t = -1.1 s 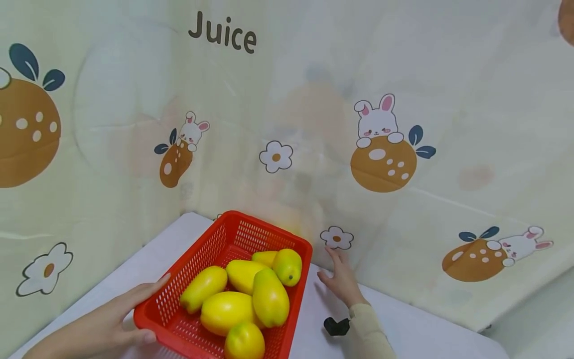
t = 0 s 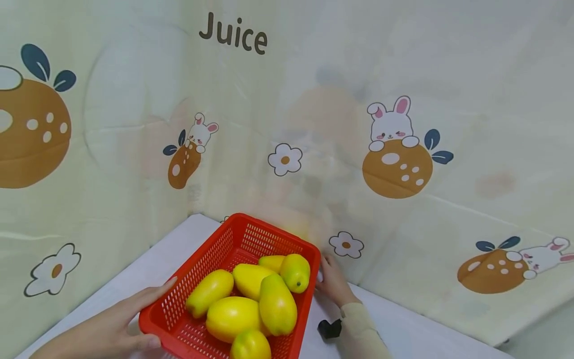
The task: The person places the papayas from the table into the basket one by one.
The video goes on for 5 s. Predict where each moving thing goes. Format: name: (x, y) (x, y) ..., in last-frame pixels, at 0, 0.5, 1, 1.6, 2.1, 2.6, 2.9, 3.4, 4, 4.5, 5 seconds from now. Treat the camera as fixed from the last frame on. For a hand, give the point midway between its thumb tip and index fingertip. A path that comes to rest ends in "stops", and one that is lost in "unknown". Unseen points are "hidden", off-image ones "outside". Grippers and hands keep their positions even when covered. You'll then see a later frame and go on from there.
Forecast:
yellow papaya: hidden hidden hidden (308, 243) (318, 256) (312, 245) (311, 246) (308, 245) (310, 244) (315, 247) (325, 250)
red plastic basket: (236, 296) (236, 296) (235, 296) (236, 296) (235, 296) (235, 296) (235, 296) (234, 297) (229, 304) (226, 309) (225, 310)
left hand: (187, 302) (187, 302) (188, 302) (187, 302) (185, 303) (185, 302) (185, 302) (184, 304) (175, 308) (171, 311) (169, 310)
right hand: (319, 264) (315, 260) (317, 258) (324, 252) (333, 259) (320, 255) (322, 254) (324, 250) (328, 248) (332, 252) (342, 255)

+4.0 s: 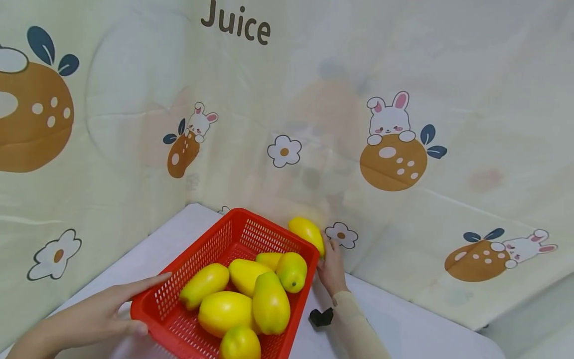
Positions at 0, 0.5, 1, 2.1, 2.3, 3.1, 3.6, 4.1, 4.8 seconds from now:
yellow papaya: (307, 235) (312, 237) (322, 240) (333, 255) (336, 256) (338, 256) (323, 261) (310, 267) (282, 254)
red plastic basket: (230, 291) (227, 295) (226, 296) (228, 294) (232, 292) (244, 291) stops
left hand: (178, 294) (174, 297) (172, 296) (177, 294) (181, 294) (196, 297) stops
right hand: (324, 239) (328, 243) (338, 246) (350, 263) (352, 264) (358, 268) (344, 274) (333, 279) (313, 277)

